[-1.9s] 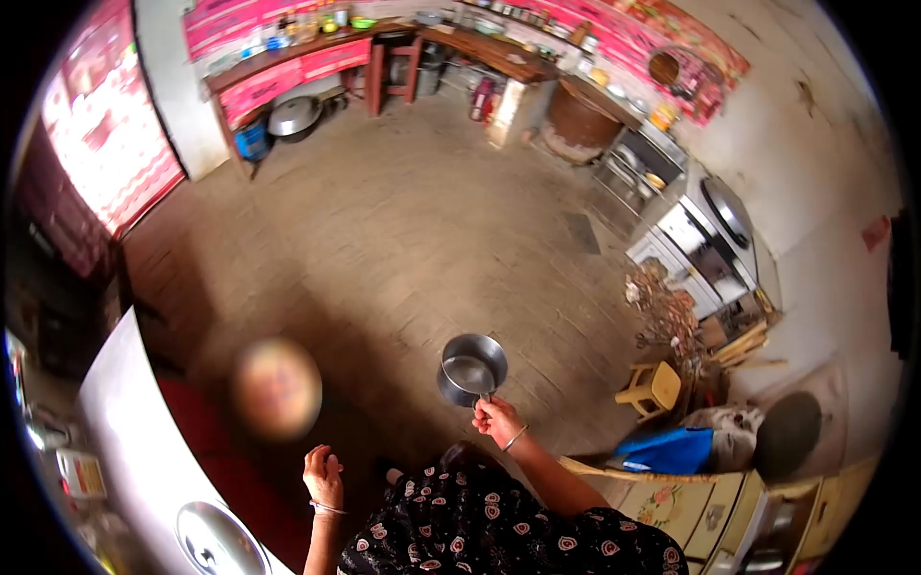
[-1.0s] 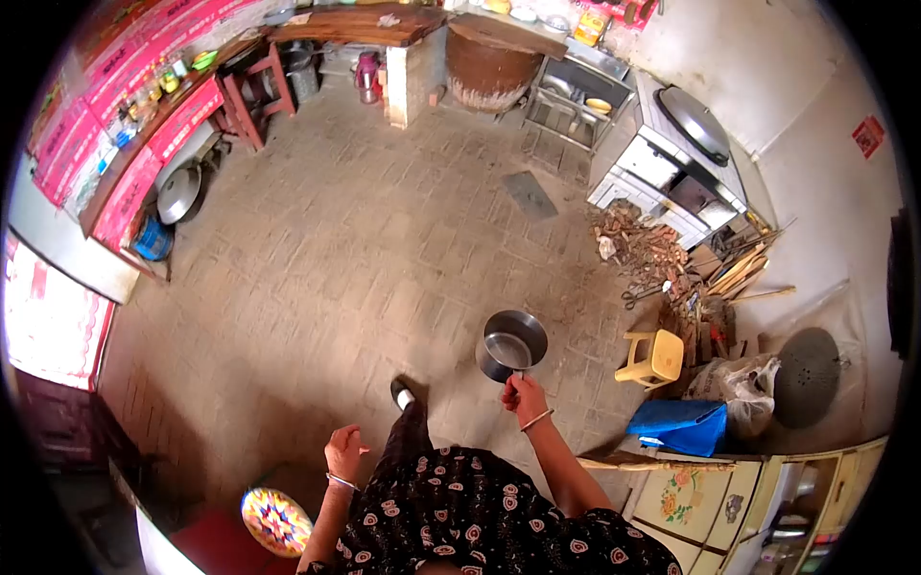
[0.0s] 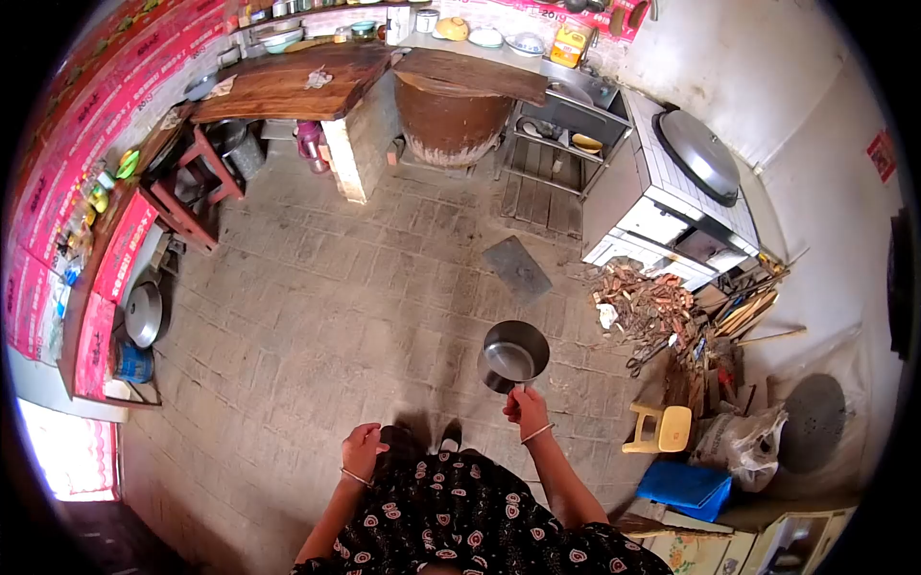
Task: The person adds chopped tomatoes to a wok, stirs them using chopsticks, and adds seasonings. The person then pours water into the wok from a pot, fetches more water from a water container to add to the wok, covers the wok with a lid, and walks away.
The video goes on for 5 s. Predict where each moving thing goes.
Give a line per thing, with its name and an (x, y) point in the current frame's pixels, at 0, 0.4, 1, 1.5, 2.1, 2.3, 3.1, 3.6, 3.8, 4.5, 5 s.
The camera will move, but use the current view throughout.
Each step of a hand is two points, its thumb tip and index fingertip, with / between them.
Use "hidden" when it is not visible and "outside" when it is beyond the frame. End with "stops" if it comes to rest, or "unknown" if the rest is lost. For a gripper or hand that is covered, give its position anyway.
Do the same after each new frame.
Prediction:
small steel pot with handle: (514, 356) (507, 262) (525, 175) (545, 125) (546, 75) (545, 66) (497, 54) (492, 63) (490, 66) (488, 63) (502, 48)
left hand: (374, 431)/(379, 427) (360, 296)/(365, 298) (430, 158)/(433, 163) (466, 109)/(468, 116) (490, 84)/(494, 92) (486, 87)/(489, 94) (458, 85)/(460, 91) (453, 87)/(456, 93) (453, 89)/(455, 93) (453, 90)/(455, 95) (463, 87)/(467, 92)
right hand: (516, 388)/(512, 398) (510, 291)/(506, 300) (529, 194)/(525, 200) (549, 138)/(545, 142) (549, 82)/(545, 83) (548, 74)/(545, 76) (506, 57)/(510, 61) (498, 66)/(500, 69) (491, 72)/(493, 75) (500, 62)/(505, 67) (519, 49)/(522, 51)

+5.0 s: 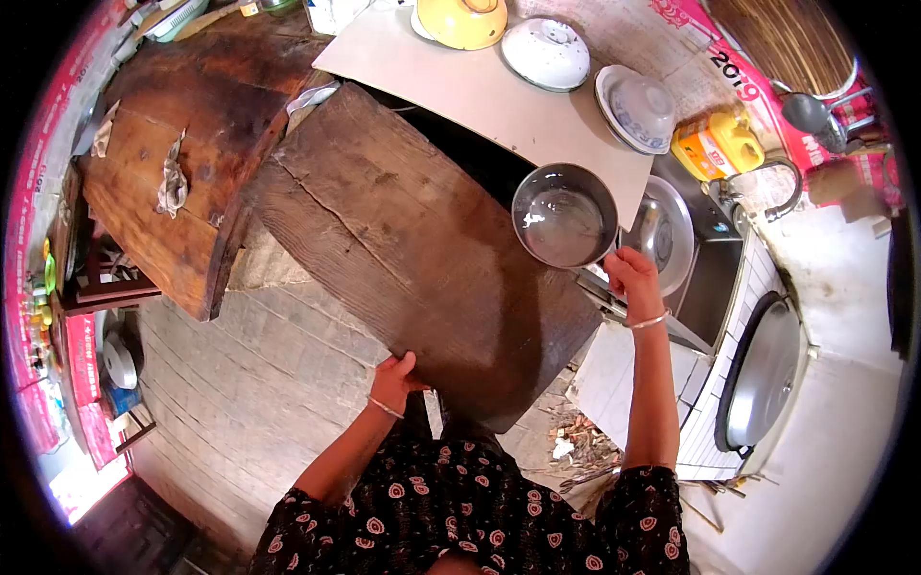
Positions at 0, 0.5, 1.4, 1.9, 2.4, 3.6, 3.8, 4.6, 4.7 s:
small steel pot with handle: (564, 216) (609, 309) (585, 550) outside outside outside outside outside outside
dark wooden cover board: (424, 256) (448, 227) (505, 265) hidden hidden hidden hidden hidden hidden
left hand: (411, 352)/(421, 352) (468, 324)/(479, 325) (489, 326)/(478, 333) (550, 406)/(529, 406) (553, 532)/(537, 527) outside outside outside outside
right hand: (609, 256)/(611, 272) (629, 368)/(624, 383) outside/(547, 572) outside outside outside outside outside outside

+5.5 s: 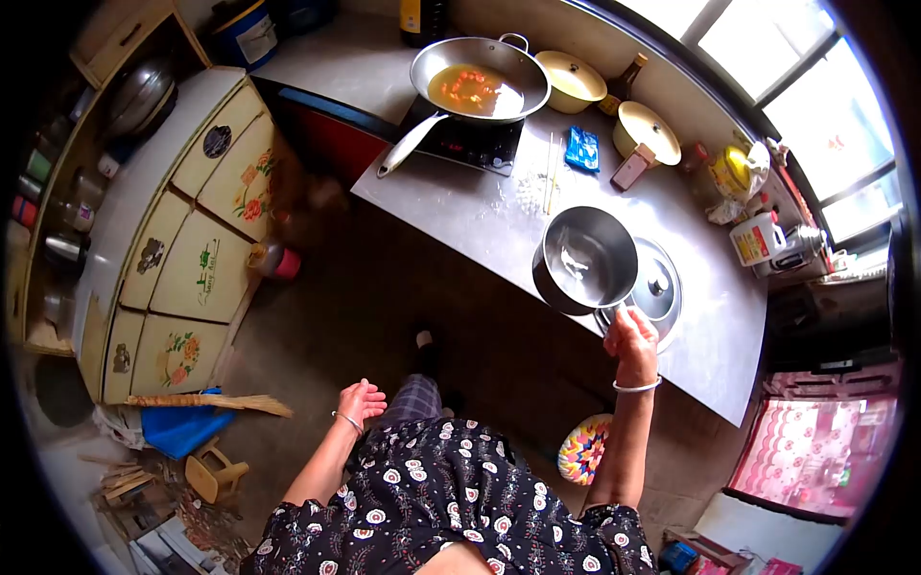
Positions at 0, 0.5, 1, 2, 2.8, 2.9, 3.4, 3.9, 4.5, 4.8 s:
small steel pot with handle: (584, 260) (554, 104) (541, 80) (554, 73) (575, 75) (587, 90) (615, 178) (612, 189) stops
steel wok lid with knob: (643, 292) (643, 292) (643, 292) (643, 292) (643, 292) (643, 292) (643, 292) (643, 292) (639, 295) (665, 289)
left hand: (364, 376)/(375, 387) (356, 261)/(367, 276) (361, 256)/(373, 272) (366, 255)/(378, 271) (371, 252)/(382, 269) (372, 252)/(383, 269) (385, 241)/(394, 260) (402, 234)/(408, 252) (408, 229)/(415, 248) (399, 241)/(407, 258)
right hand: (620, 310)/(619, 325) (589, 117)/(591, 126) (567, 70)/(572, 80) (573, 63)/(580, 73) (606, 81)/(609, 93) (617, 99)/(619, 111) (631, 199)/(629, 208) (629, 233)/(635, 231) (657, 289)/(669, 284) (689, 284)/(699, 281)

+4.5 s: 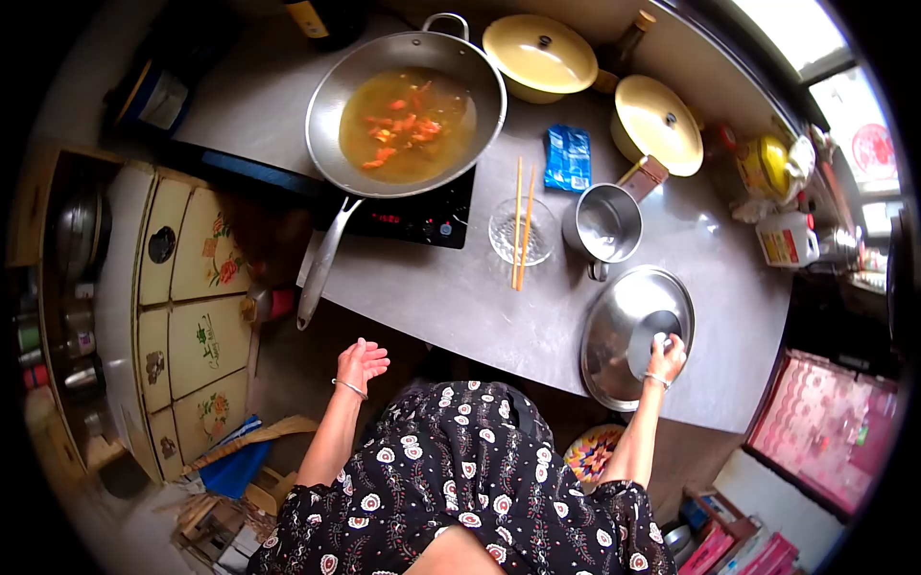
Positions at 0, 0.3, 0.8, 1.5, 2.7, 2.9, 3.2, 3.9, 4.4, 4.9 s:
steel wok lid with knob: (638, 338) (666, 344) (474, 151) (395, 112) (446, 127) stops
left hand: (360, 337)/(374, 345) (356, 344)/(371, 352) (335, 357)/(354, 362) (323, 375)/(343, 380) (448, 414)/(453, 415) (482, 447)/(479, 447) (506, 472)/(500, 462) (534, 447)/(533, 434) (542, 551)/(532, 541) (562, 567)/(561, 565)
right hand: (657, 341)/(673, 335) (691, 353)/(705, 348) (500, 118)/(507, 96) (381, 75)/(381, 57) (462, 441)/(458, 419) (504, 477)/(496, 456) (544, 496)/(534, 486) (536, 492)/(528, 487) (525, 542)/(516, 530) outside

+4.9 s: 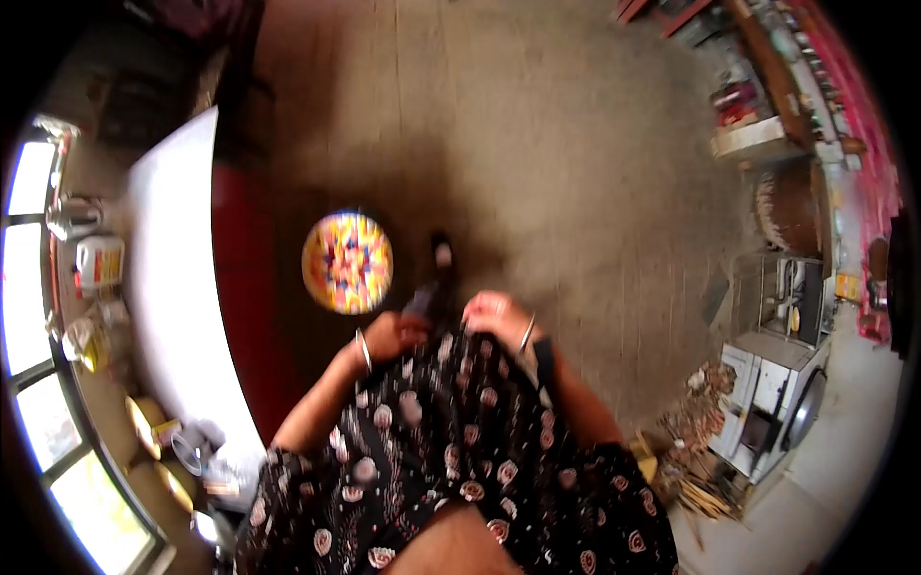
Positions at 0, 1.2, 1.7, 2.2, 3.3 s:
left hand: (421, 340)/(429, 329) (395, 166)/(392, 171) (317, 80)/(316, 85) (307, 14)/(305, 20) outside
right hand: (470, 321)/(467, 315) (486, 153)/(481, 151) (407, 44)/(409, 49) outside outside

